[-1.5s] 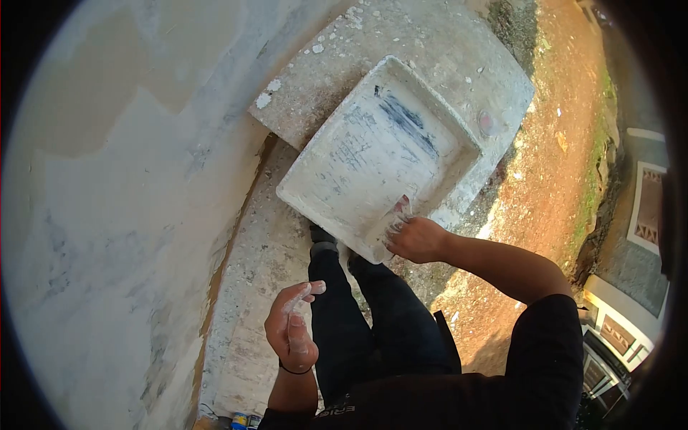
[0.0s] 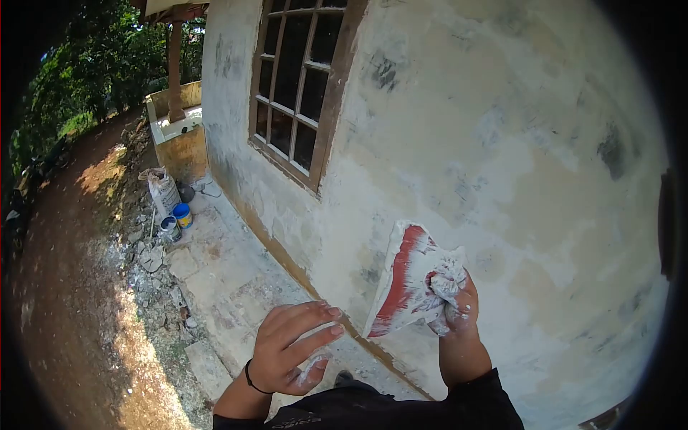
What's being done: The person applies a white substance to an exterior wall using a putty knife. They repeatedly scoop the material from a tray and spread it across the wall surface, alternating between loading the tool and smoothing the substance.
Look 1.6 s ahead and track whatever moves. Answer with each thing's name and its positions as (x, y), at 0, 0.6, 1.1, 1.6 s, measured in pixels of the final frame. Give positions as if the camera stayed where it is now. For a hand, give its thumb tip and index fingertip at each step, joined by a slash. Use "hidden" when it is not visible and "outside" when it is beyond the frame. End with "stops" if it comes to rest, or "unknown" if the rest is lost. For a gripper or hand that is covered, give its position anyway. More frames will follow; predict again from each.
red putty knife coated in white plaster: (413, 278) (298, 138) (373, 82) (380, 82)
left hand: (323, 355)/(340, 330) (223, 169)/(227, 147) (203, 128)/(213, 118) (222, 125)/(232, 120)
right hand: (437, 283)/(426, 256) (312, 140)/(311, 132) (359, 95)/(360, 92) (380, 84)/(385, 83)

